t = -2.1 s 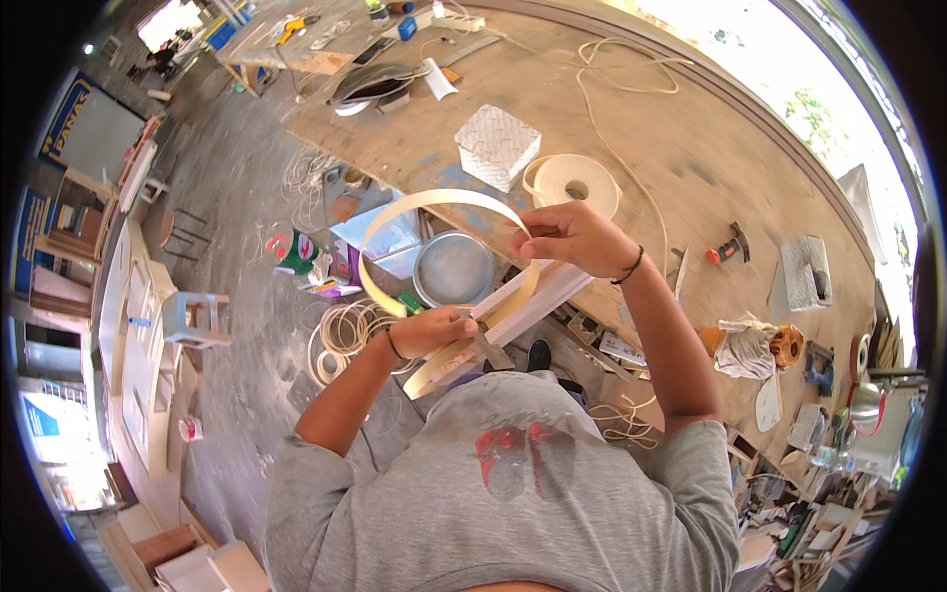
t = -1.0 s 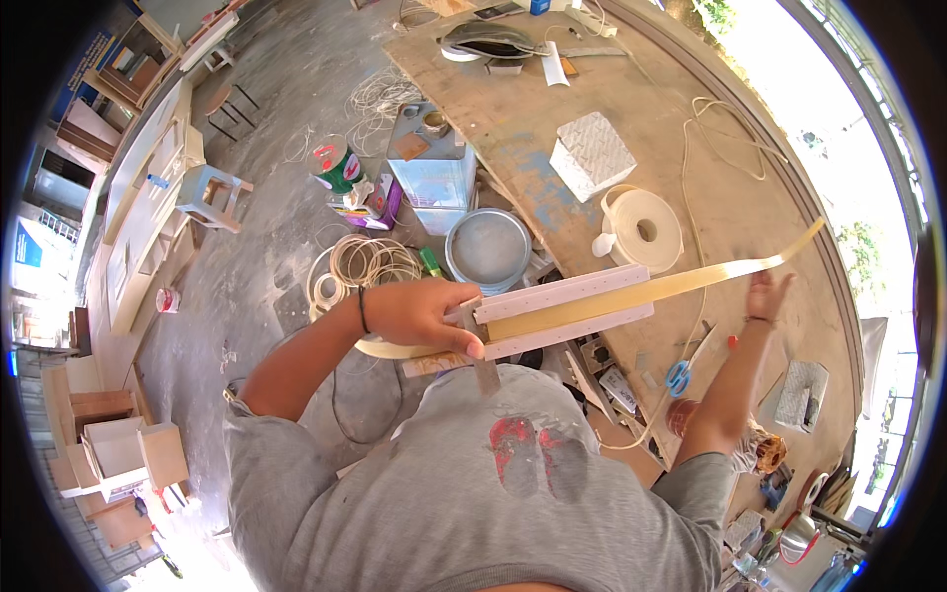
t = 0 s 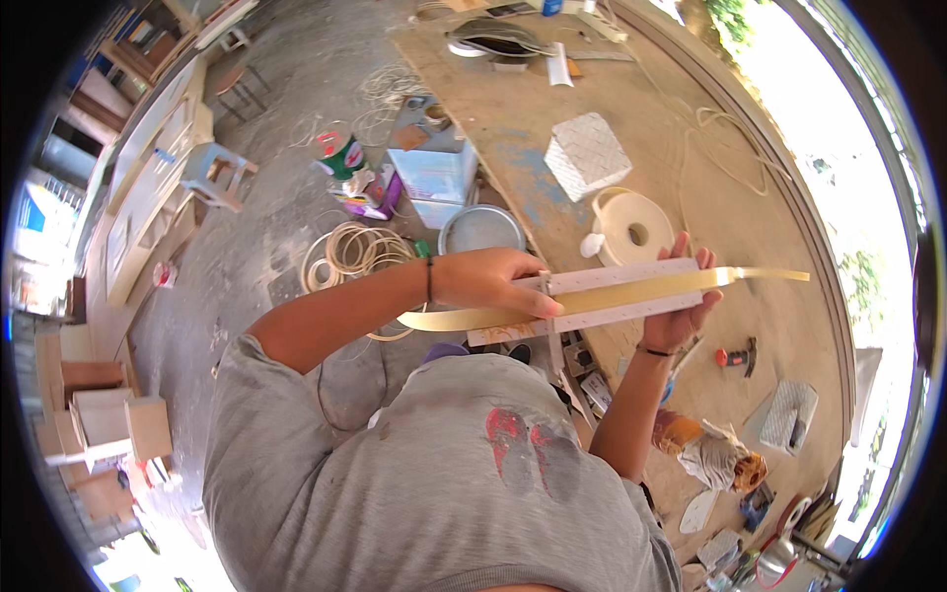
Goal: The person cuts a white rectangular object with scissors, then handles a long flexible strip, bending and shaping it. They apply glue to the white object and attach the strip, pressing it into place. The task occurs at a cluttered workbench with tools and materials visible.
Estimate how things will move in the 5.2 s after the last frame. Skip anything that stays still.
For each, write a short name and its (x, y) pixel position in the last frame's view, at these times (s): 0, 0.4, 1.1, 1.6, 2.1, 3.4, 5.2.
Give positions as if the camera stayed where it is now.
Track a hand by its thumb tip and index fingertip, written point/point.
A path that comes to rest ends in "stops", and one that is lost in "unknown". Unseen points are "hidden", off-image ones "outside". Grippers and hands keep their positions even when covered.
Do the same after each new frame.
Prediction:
long cream edge-banding strip: (629, 293) (631, 299) (595, 265) (618, 278) (626, 244) (665, 272) (673, 225)
white rectangular channel jig: (592, 302) (602, 307) (550, 277) (546, 275) (505, 255) (504, 273) (589, 248)
flat metal scraper blade: (552, 326) (549, 337) (487, 295) (479, 299) (451, 283) (457, 298) (544, 258)
left hand: (560, 316)/(552, 304) (546, 345)/(541, 316) (479, 290)/(489, 277) (467, 298)/(491, 282) (441, 279)/(460, 264) (448, 285)/(476, 282) (548, 243)/(530, 258)
right hand: (720, 293)/(710, 258) (757, 282)/(749, 258) (742, 257)/(717, 216) (810, 276)/(804, 248) (765, 256)/(732, 220) (844, 304)/(826, 264) (734, 259)/(715, 218)

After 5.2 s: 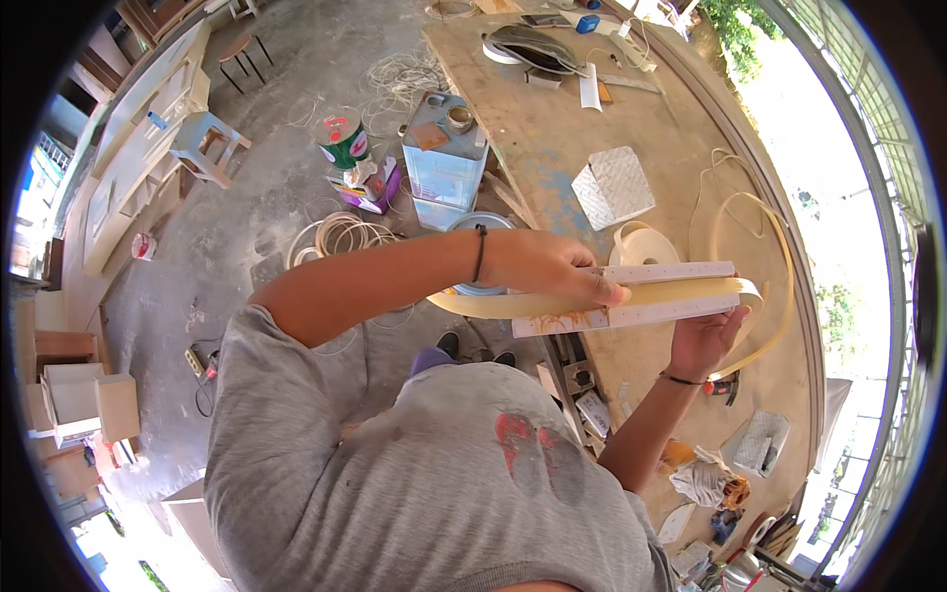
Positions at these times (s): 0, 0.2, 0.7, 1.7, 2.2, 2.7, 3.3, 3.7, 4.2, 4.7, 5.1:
long cream edge-banding strip: (710, 287) (721, 301) (728, 319) (729, 282) (727, 275) (707, 272) (709, 279) (739, 280) (723, 393) (732, 340) (728, 336)
white rectangular channel jig: (633, 296) (645, 310) (643, 327) (637, 316) (627, 313) (605, 314) (599, 320) (601, 333) (634, 391) (645, 362) (637, 370)
flat metal scraper blade: (605, 308) (621, 320) (610, 314) (609, 329) (598, 328) (598, 328) (591, 337) (570, 355) (597, 408) (625, 378) (622, 380)
rag-wrapped glue bottle: (703, 478) (703, 478) (703, 478) (703, 478) (703, 478) (703, 478) (703, 478) (703, 478) (703, 478) (714, 478) (727, 465)
left hand: (623, 302)/(582, 301) (641, 313)/(598, 304) (620, 347)/(593, 312) (630, 298)/(600, 314) (562, 368)/(560, 318) (516, 392)/(526, 307) (495, 405)/(507, 339) (551, 297)/(560, 324) (615, 390)/(602, 383) (638, 352)/(623, 372) (631, 350)/(624, 381)
right hand: (747, 317)/(736, 278) (749, 316)/(742, 282) (765, 330)/(763, 304) (730, 336)/(692, 288) (712, 309)/(678, 270) (692, 303)/(661, 269) (676, 318)/(641, 285) (684, 331)/(640, 290) (649, 435)/(643, 421) (684, 459)/(713, 485) (694, 454)/(732, 464)

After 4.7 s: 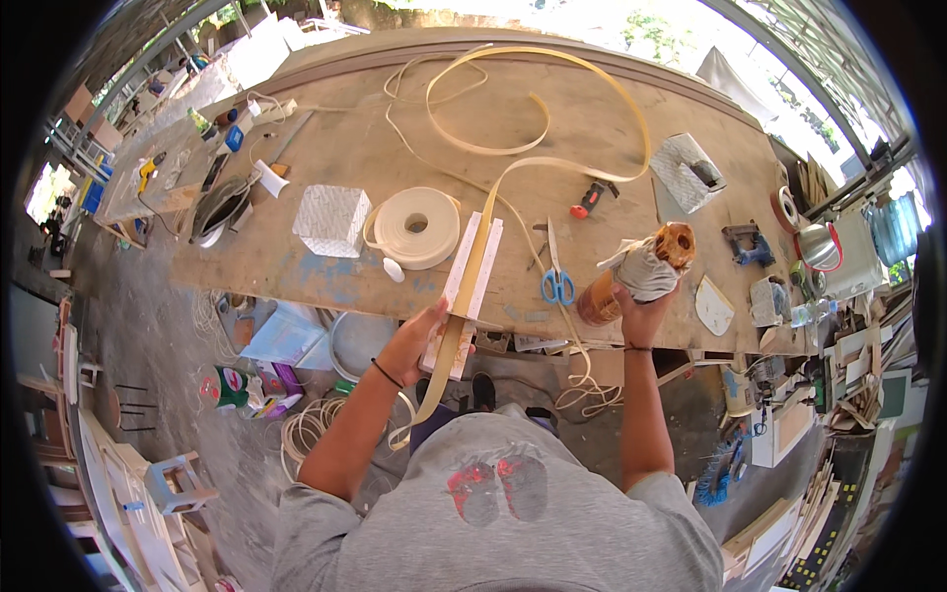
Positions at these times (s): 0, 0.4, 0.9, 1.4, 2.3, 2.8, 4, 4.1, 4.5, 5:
long cream edge-banding strip: (500, 181) (487, 186) (484, 177) (478, 185) (482, 191) (480, 192) (484, 196) (485, 196) (491, 193) (492, 190)
white rectangular channel jig: (465, 290) (463, 304) (479, 292) (485, 290) (496, 291) stops
flat metal scraper blade: (468, 318) (464, 323) (486, 314) (495, 305) (507, 305) stops
rag-wrapped glue bottle: (638, 274) (623, 258) (555, 293) (528, 312) (523, 317) (516, 316) (513, 318) (514, 318) (512, 316) (520, 315)
left hand: (440, 297)/(467, 314) (433, 303)/(473, 318) (456, 298)/(486, 306) (466, 290)/(494, 301) (479, 291)/(503, 304) (480, 290)/(503, 305) (479, 293)/(504, 305) (479, 294)/(505, 305) (480, 292)/(514, 304) (476, 287)/(512, 299)
right hand: (614, 287)/(673, 261) (609, 276)/(654, 233) (610, 338)/(586, 249) (607, 350)/(564, 275) (618, 345)/(566, 278) (616, 340)/(559, 275) (615, 340)/(557, 274) (617, 340)/(557, 273) (614, 342)/(557, 271) (615, 347)/(565, 271)

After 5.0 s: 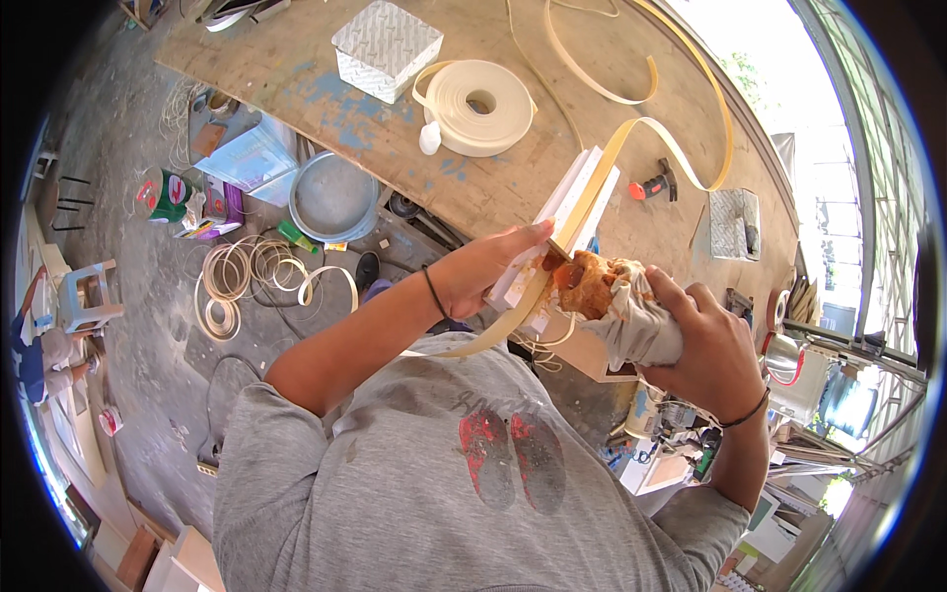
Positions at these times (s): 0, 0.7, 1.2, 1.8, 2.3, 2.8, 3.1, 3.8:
flat metal scraper blade: (559, 252) (564, 252) (560, 246) (553, 244) (552, 240) stops
rag-wrapped glue bottle: (623, 308) (629, 306) (620, 315) (651, 299) (664, 296) (669, 295) (673, 291) (671, 285)
left hand: (547, 222)/(563, 249) (557, 224)/(573, 251) (546, 208)/(575, 241) (540, 205)/(568, 240) (537, 203)/(567, 240) stops
right hand: (654, 371)/(657, 272) (657, 371)/(661, 271) (631, 370)/(655, 277) (631, 348)/(684, 263) (627, 348)/(685, 261) (626, 348)/(686, 262) (625, 350)/(678, 265) (622, 345)/(671, 261)

